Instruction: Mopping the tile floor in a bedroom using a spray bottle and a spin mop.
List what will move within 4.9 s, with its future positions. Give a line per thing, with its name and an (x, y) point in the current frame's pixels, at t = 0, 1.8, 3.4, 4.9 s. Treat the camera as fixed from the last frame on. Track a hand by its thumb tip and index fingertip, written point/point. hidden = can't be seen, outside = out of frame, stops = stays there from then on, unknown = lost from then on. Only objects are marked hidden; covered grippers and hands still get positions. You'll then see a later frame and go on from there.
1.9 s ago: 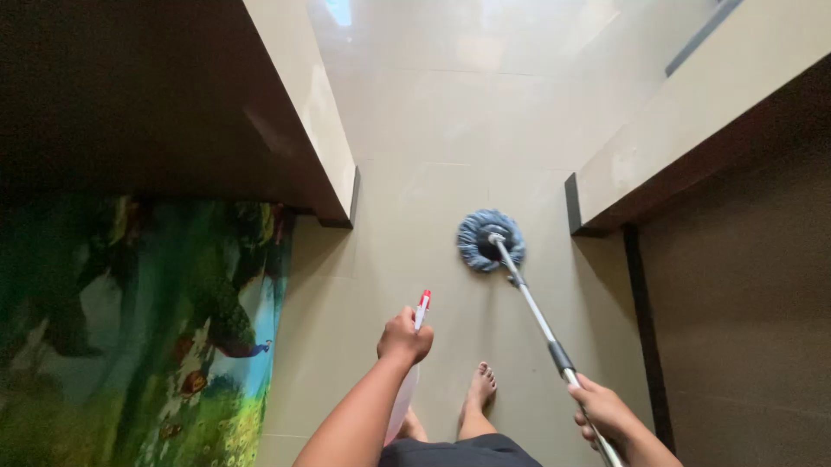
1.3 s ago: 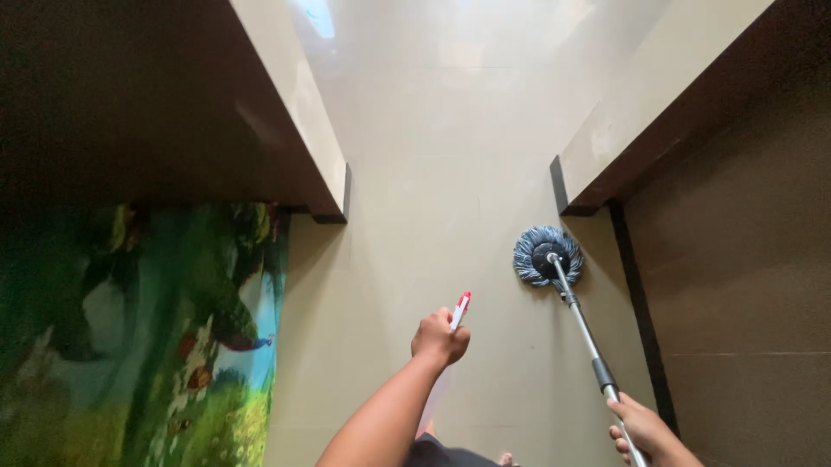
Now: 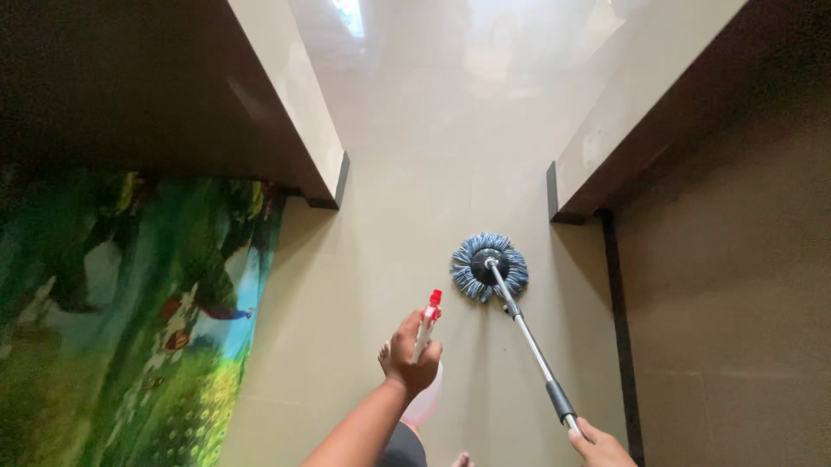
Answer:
spin mop with blue head and metal handle: (517, 315) (543, 277) (492, 323) (453, 305)
spray bottle with red nozzle: (422, 363) (474, 288) (410, 344) (363, 381)
left hand: (428, 343)/(434, 315) (479, 271)/(480, 252) (410, 319)/(405, 300) (362, 357)/(356, 344)
right hand: (571, 435)/(576, 426) (603, 382)/(600, 378) (589, 426)/(582, 409) (558, 364)/(551, 372)

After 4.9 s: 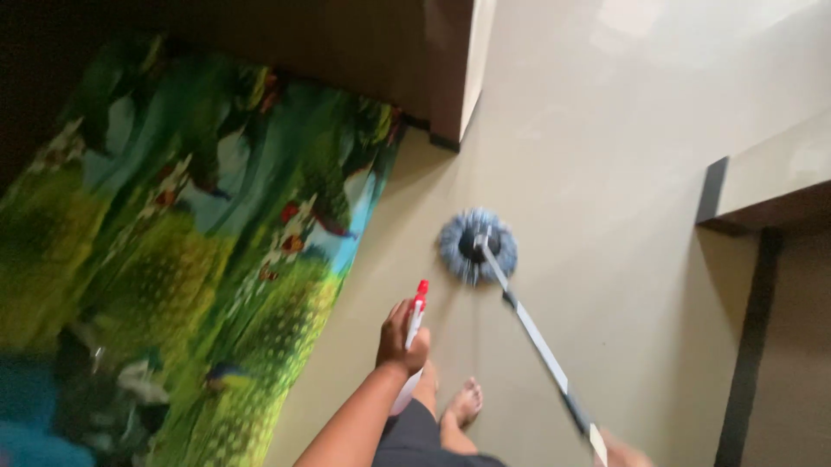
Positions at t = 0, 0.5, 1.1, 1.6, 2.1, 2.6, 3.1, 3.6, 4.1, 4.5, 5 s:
spin mop with blue head and metal handle: (517, 306) (504, 281) (475, 364) (471, 414) (444, 450) (370, 440) outside (264, 414) (279, 322) (347, 230) (383, 161)
spray bottle with red nozzle: (410, 350) (382, 403) (315, 450) outside outside outside outside outside (166, 404) (210, 346) (233, 321)
left hand: (419, 326)/(418, 309) (392, 369)/(388, 369) (325, 421)/(323, 417) outside outside outside outside outside/(184, 460) (178, 387)/(194, 363) (220, 335)/(235, 316) (238, 317)/(252, 301)
right hand: (603, 426)/(589, 428) (536, 349)/(532, 345) outside outside outside outside outside outside (285, 421)/(290, 423) (354, 285)/(355, 300) (386, 191)/(388, 205)

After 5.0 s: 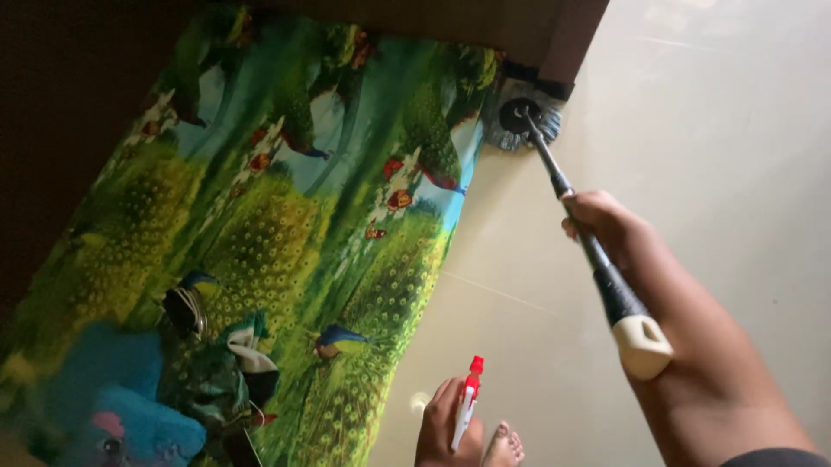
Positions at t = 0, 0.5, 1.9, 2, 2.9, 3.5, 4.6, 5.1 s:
spin mop with blue head and metal handle: (552, 169) (542, 240) outside outside (558, 359) (632, 222) (636, 260) (585, 411)
spray bottle with red nozzle: (464, 422) (461, 442) outside outside outside (562, 363) (594, 400) outside
left hand: (464, 413)/(476, 388) (455, 440)/(462, 412) outside outside outside/(484, 440) (575, 338)/(577, 308) (609, 372)/(614, 335) outside
right hand: (566, 205)/(569, 221) (567, 321)/(565, 332) outside outside outside (647, 301)/(644, 310) (649, 337)/(646, 347) outside

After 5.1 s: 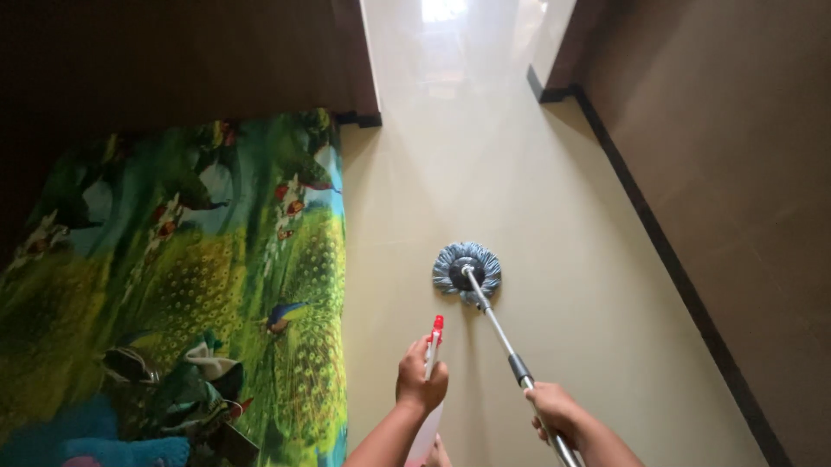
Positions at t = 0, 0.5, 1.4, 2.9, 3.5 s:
spin mop with blue head and metal handle: (490, 313) (492, 367) (546, 369) (612, 139) (634, 197)
spray bottle with red nozzle: (427, 387) (439, 431) (543, 385) (591, 246) (590, 274)
left hand: (435, 364)/(434, 341) (448, 400)/(449, 376) (562, 331)/(550, 323) (595, 233)/(588, 231) (597, 253)/(590, 250)
right hand: (527, 392)/(527, 397) outside outside (624, 165)/(623, 174) (675, 269)/(670, 275)

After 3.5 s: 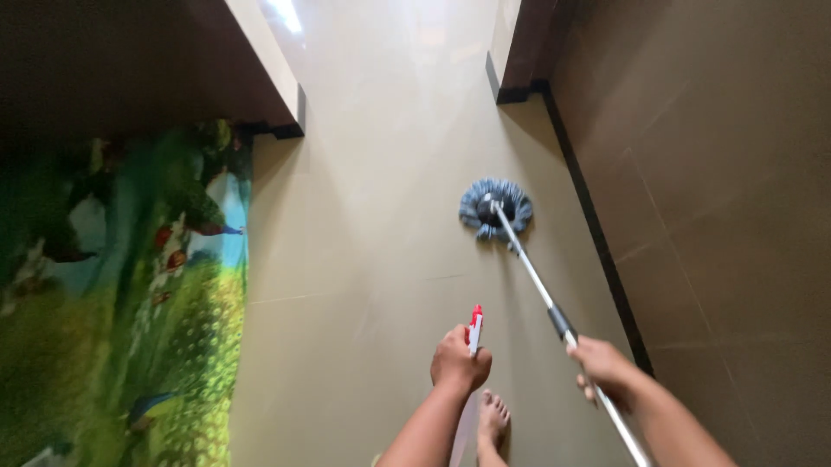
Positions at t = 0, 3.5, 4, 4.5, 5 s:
spin mop with blue head and metal handle: (525, 259) (650, 233) (626, 187) (662, 265) (598, 334)
spray bottle with red nozzle: (469, 379) (563, 353) (570, 383) (577, 414) outside
left hand: (474, 353)/(472, 341) (574, 357)/(571, 331) unknown
right hand: (570, 349)/(566, 355) (717, 309)/(713, 325) (662, 247)/(663, 263) (709, 353)/(689, 359) (628, 413)/(621, 420)

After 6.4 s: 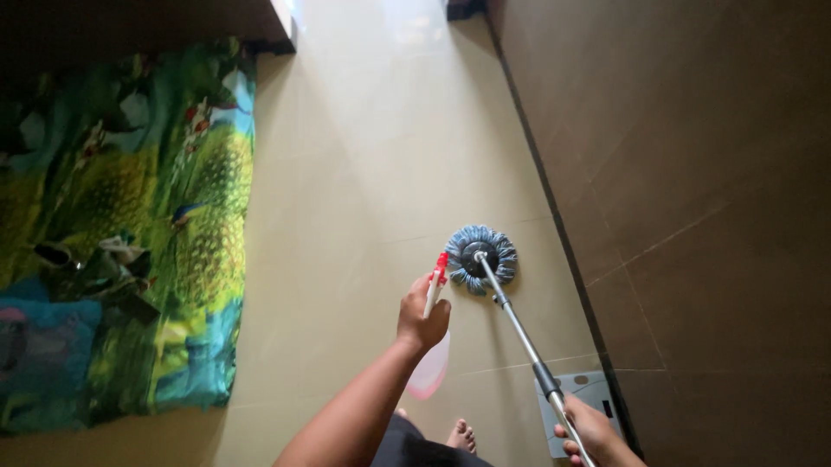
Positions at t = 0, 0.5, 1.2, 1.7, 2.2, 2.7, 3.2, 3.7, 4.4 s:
spin mop with blue head and metal handle: (508, 307) (507, 309) (526, 248) (548, 186) (530, 170) (526, 208) (515, 267) (527, 327) (516, 376)
spray bottle with red nozzle: (431, 327) (430, 331) (476, 220) (533, 169) (509, 170) (460, 225) (445, 308) (430, 374) (405, 438)
left hand: (440, 301)/(441, 278) (436, 308)/(436, 285) (484, 196)/(486, 177) (533, 151)/(533, 131) (507, 161)/(506, 140) (466, 212)/(467, 193) (456, 281)/(455, 269) (450, 335)/(443, 332) (423, 418)/(415, 409)
right hand: (561, 405)/(555, 400) (571, 386)/(569, 406) (590, 328)/(587, 318) (574, 210)/(568, 218) (560, 213)/(559, 219) (553, 259)/(554, 261) (538, 340)/(539, 336) (549, 424)/(554, 413) (549, 464)/(543, 452)

